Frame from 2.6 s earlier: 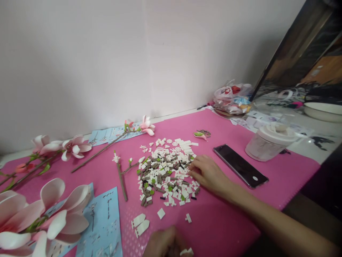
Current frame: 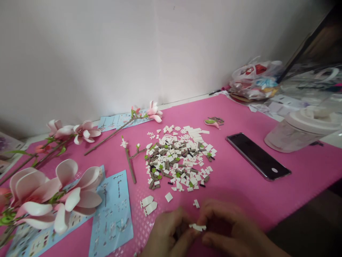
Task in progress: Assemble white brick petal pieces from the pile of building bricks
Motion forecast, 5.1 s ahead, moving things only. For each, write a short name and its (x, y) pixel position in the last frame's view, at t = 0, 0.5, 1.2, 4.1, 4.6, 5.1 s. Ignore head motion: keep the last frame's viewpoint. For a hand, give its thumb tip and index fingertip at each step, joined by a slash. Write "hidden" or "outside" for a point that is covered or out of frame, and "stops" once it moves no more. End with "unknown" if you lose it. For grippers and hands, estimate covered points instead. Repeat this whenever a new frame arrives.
white brick petal assembly: (197, 227) (198, 225) (198, 226) (198, 230) (197, 243) (201, 238)
right hand: (197, 236)/(200, 233) (199, 226)/(199, 228) (199, 225)/(199, 228) (202, 228)/(205, 233) (201, 248)/(206, 244) (204, 235)/(206, 241)

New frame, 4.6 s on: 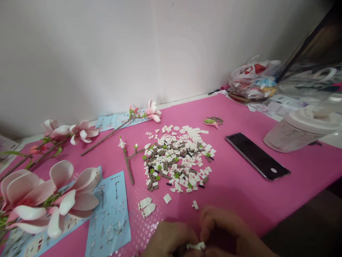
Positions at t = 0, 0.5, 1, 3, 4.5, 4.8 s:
white brick petal assembly: (196, 246) (200, 241) (200, 246) (199, 235) (195, 228) (194, 232)
small white brick: hidden hidden hidden hidden (205, 225) (200, 231)
right hand: (200, 252)/(204, 248) (203, 238)/(205, 244) (206, 239)/(204, 249) (207, 173)/(207, 180) (202, 222)/(202, 224) (199, 229)/(200, 235)

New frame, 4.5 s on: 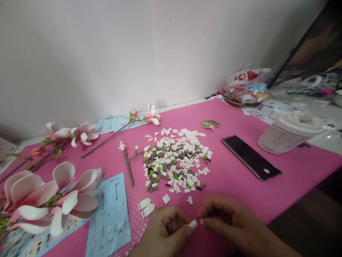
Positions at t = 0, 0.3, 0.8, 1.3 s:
white brick petal assembly: (192, 225) (192, 229) (190, 230) (188, 233)
small white brick: (202, 221) (197, 228) hidden hidden
left hand: (199, 225)/(190, 232) (197, 230)/(190, 234) (196, 234)/(188, 236) (194, 238)/(187, 237)
right hand: (200, 218)/(199, 221) (197, 226)/(198, 232) (198, 231)/(195, 236) (196, 231)/(199, 241)

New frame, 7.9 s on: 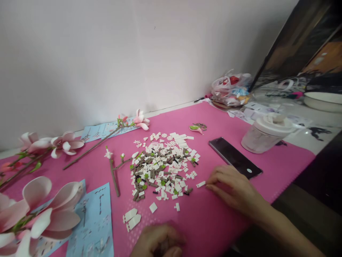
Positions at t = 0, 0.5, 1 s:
long white brick plate: (201, 184) (199, 184) (192, 212)
right hand: (208, 184)/(209, 189) (205, 187)/(202, 191) (195, 206)/(194, 212)

